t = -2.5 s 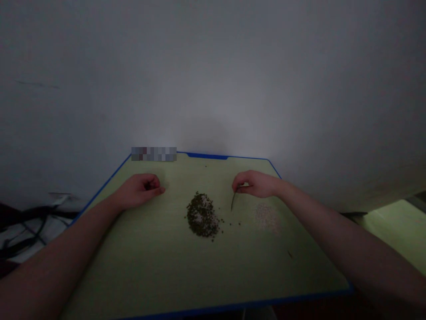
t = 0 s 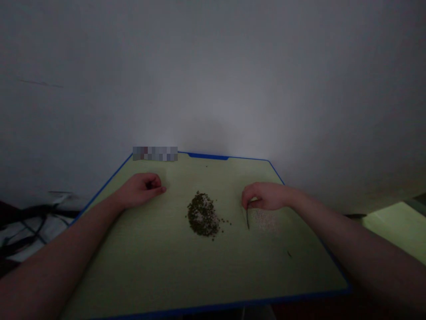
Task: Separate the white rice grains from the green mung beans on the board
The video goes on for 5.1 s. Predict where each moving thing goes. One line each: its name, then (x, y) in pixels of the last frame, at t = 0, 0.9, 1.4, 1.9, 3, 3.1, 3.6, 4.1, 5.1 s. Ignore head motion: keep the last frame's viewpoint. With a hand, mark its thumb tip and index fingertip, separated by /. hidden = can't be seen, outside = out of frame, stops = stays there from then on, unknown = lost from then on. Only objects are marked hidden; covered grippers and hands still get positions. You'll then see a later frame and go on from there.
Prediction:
clear plastic protractor: (248, 214) (228, 209) (243, 212) (237, 217) (222, 189) (224, 194) (235, 219) (247, 234) (262, 222)
right hand: (248, 207)/(245, 212) (230, 202)/(227, 207) (242, 205)/(239, 210) (237, 210)/(232, 215) (230, 186)/(224, 185) (231, 191)/(225, 189) (245, 218)/(240, 215) (255, 238)/(249, 227) (266, 222)/(264, 213)

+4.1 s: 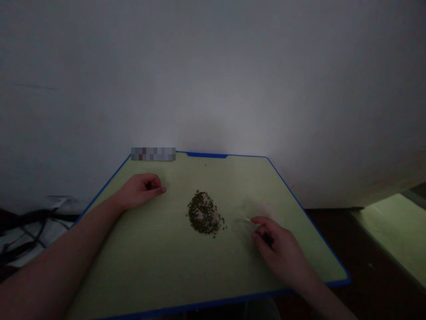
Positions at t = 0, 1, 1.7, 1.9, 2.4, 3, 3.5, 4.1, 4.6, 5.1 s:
clear plastic protractor: (248, 229) (262, 218) (252, 212) (259, 207) (232, 207) (235, 220) (236, 226) (240, 236) (235, 247) (236, 270)
small bunch of green mung beans: hidden hidden hidden hidden (222, 223) (224, 226) (226, 234) (231, 247) (231, 258) (229, 282)
right hand: (255, 233)/(249, 222) (266, 218)/(263, 209) (258, 213)/(251, 202) (264, 204)/(259, 193) (240, 205)/(234, 210) (246, 221)/(240, 226) (244, 226)/(240, 232) (252, 234)/(247, 241) (247, 244)/(238, 248) (252, 265)/(236, 260)

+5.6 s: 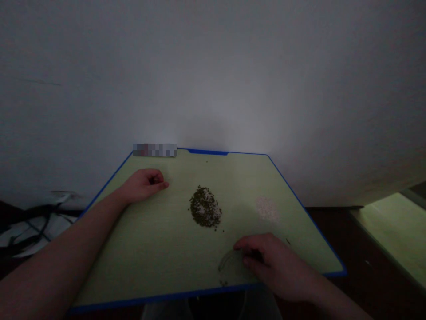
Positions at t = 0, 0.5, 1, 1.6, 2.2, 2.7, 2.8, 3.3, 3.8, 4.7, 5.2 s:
clear plastic protractor: (234, 267) (229, 273) (236, 237) (251, 222) (252, 224) (243, 232) (240, 233) (239, 235) (230, 241) (222, 236) (214, 264)
right hand: (248, 259)/(233, 252) (245, 272)/(227, 270) (248, 235)/(235, 228) (261, 224)/(253, 216) (260, 222)/(254, 213) (252, 232)/(242, 221) (248, 233)/(239, 222) (248, 237)/(238, 225) (242, 239)/(228, 230) (233, 229)/(217, 224) (225, 253)/(205, 254)

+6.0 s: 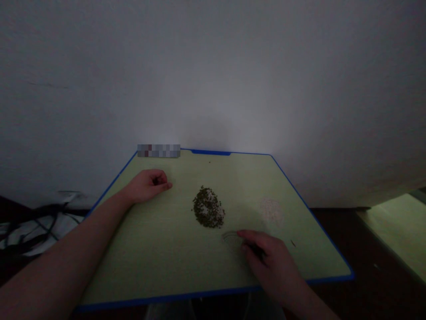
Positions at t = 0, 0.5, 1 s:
clear plastic protractor: (236, 243) (235, 235) (236, 233)
right hand: (245, 247)/(235, 237) (246, 240)/(236, 235) (246, 238)/(236, 232)

